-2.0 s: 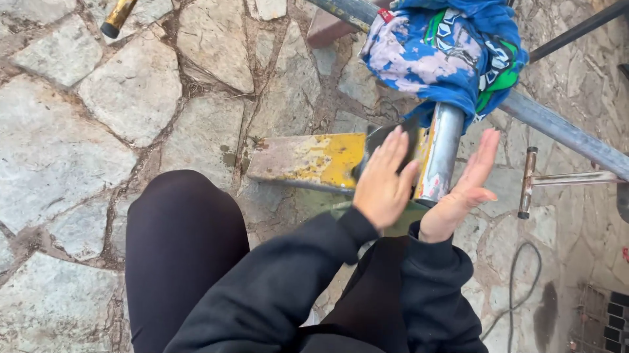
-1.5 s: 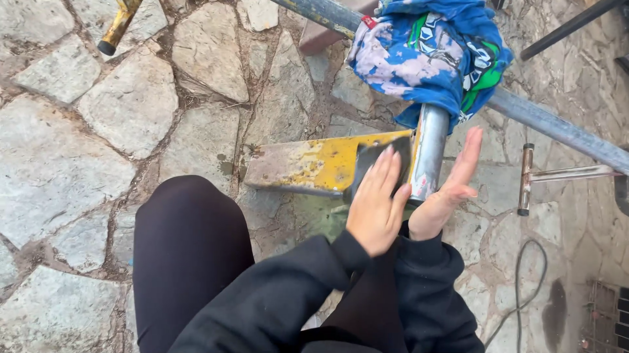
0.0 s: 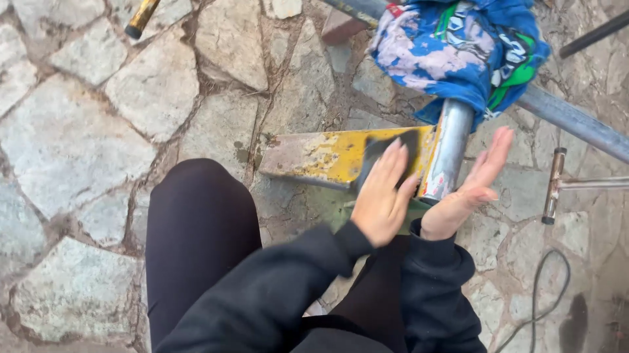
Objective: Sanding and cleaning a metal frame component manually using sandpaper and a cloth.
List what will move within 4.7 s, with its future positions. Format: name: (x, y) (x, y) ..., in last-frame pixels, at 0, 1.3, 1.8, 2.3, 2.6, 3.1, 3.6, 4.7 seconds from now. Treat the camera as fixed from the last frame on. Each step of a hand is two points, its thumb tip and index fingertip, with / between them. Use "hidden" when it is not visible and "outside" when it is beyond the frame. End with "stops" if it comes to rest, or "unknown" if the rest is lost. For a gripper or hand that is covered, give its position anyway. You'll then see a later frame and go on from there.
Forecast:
black sandpaper sheet: (386, 159) (321, 158) (340, 143) (323, 152) (317, 152) (352, 140) (346, 162) (397, 161)
left hand: (416, 181)/(406, 145) (340, 157)/(333, 151) (360, 145)/(351, 130) (344, 153)/(333, 141) (339, 151)/(325, 138) (373, 180)/(371, 154) (371, 177)/(356, 155) (429, 188)/(415, 153)
right hand: (497, 204)/(513, 134) (485, 195)/(508, 133) (480, 188)/(502, 131) (479, 182)/(503, 131) (480, 183)/(503, 133) (482, 186)/(504, 135) (485, 186)/(509, 132) (514, 199)/(516, 132)

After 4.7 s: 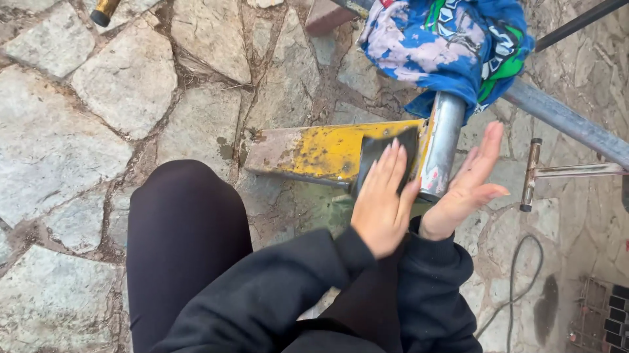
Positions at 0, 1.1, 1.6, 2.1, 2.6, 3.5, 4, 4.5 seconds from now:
black sandpaper sheet: (385, 157) (398, 136) (391, 145) (400, 125) (382, 168) (401, 149) (401, 150) (400, 144)
left hand: (418, 184)/(403, 148) (427, 155)/(417, 122) (420, 170)/(410, 135) (426, 145)/(419, 111) (394, 201)/(395, 163) (428, 182)/(423, 142) (430, 175)/(423, 139) (423, 173)/(420, 135)

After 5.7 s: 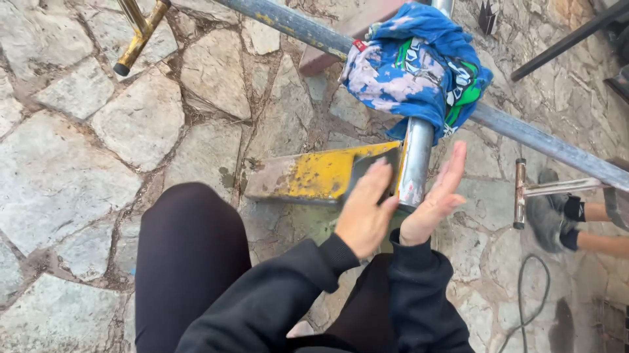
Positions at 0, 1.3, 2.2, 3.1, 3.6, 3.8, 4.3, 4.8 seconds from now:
black sandpaper sheet: (371, 173) (338, 171) (335, 161) (336, 177) (304, 179) (343, 178) (330, 187) (351, 177)
left hand: (399, 197)/(390, 165) (357, 188)/(349, 167) (369, 177)/(347, 151) (382, 210)/(348, 167) (342, 191)/(306, 169) (383, 215)/(353, 168) (378, 207)/(338, 177) (390, 209)/(361, 169)
right hand: (412, 187)/(465, 147) (466, 210)/(469, 150) (465, 201)/(466, 147) (460, 205)/(463, 145) (459, 204)/(467, 144) (460, 210)/(466, 149) (455, 205)/(461, 145) (464, 200)/(458, 142)

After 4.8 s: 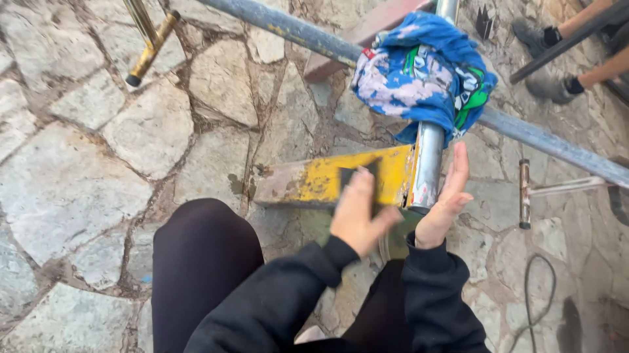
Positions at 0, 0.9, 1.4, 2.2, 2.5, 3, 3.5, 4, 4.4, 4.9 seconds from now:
black sandpaper sheet: (359, 180) (378, 178) (370, 189) (378, 172) (367, 171) (321, 168) (351, 172) (305, 167) (307, 168) (340, 162)
left hand: (399, 211)/(368, 172) (404, 218)/(388, 172) (402, 234)/(380, 188) (405, 213)/(389, 166) (391, 197)/(377, 162) (353, 179)/(328, 160) (383, 214)/(361, 164) (330, 174)/(309, 158) (337, 179)/(312, 159) (368, 184)/(347, 154)
right hand: (474, 201)/(465, 145) (470, 206)/(465, 146) (468, 207)/(466, 145) (486, 196)/(461, 135) (482, 199)/(460, 140) (481, 198)/(459, 140) (471, 202)/(458, 142) (472, 205)/(463, 143) (467, 208)/(460, 144) (463, 209)/(459, 144)

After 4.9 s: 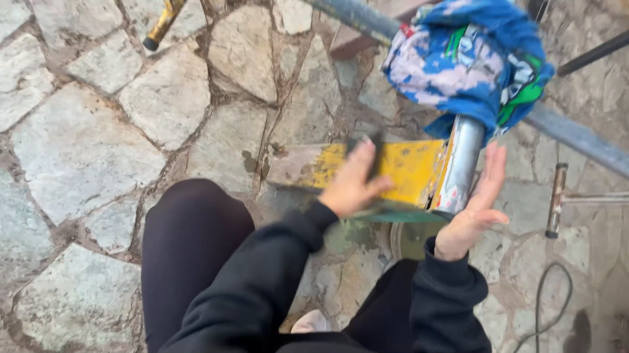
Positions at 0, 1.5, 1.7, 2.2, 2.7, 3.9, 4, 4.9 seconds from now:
black sandpaper sheet: (364, 154) (369, 146) (413, 157) (404, 156) (428, 157) (384, 172) (389, 159) (342, 160)
left hand: (392, 180)/(371, 145) (398, 159)/(377, 138) (438, 190)/(423, 150) (423, 190)/(418, 150) (453, 191)/(441, 149) (431, 221)/(397, 167) (421, 191)/(397, 149) (385, 175)/(354, 149)
right hand: (504, 227)/(505, 149) (504, 234)/(509, 156) (503, 230)/(510, 155) (504, 237)/(510, 154) (526, 229)/(507, 148) (518, 232)/(520, 158) (520, 232)/(520, 157) (504, 232)/(511, 154)

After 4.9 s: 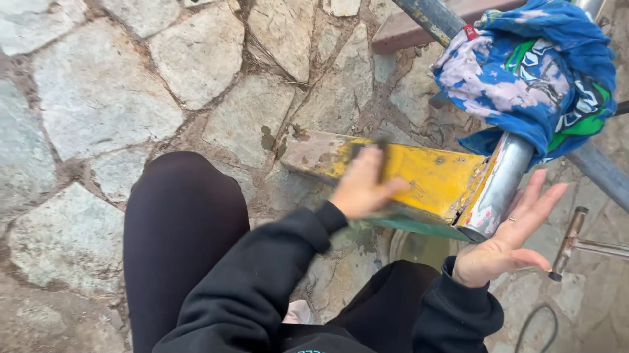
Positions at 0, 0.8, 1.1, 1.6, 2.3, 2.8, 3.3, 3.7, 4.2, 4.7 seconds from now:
black sandpaper sheet: (367, 157) (347, 163) (382, 171) (343, 172) (373, 175) (348, 163) (417, 167) (374, 156) (413, 164) (403, 149)
left hand: (410, 182)/(380, 148) (385, 186)/(360, 151) (416, 215)/(392, 162) (386, 200)/(358, 166) (407, 227)/(384, 172) (375, 179)/(355, 153) (440, 197)/(430, 161) (404, 172)/(388, 149) (443, 196)/(429, 156) (435, 162)/(421, 138)
right hand: (543, 267)/(561, 185) (536, 264)/(561, 189) (533, 263)/(559, 188) (539, 264)/(562, 187) (527, 261)/(557, 185) (533, 260)/(561, 185) (529, 254)/(551, 182) (532, 256)/(552, 183) (524, 249)/(544, 179) (527, 250)/(546, 179)

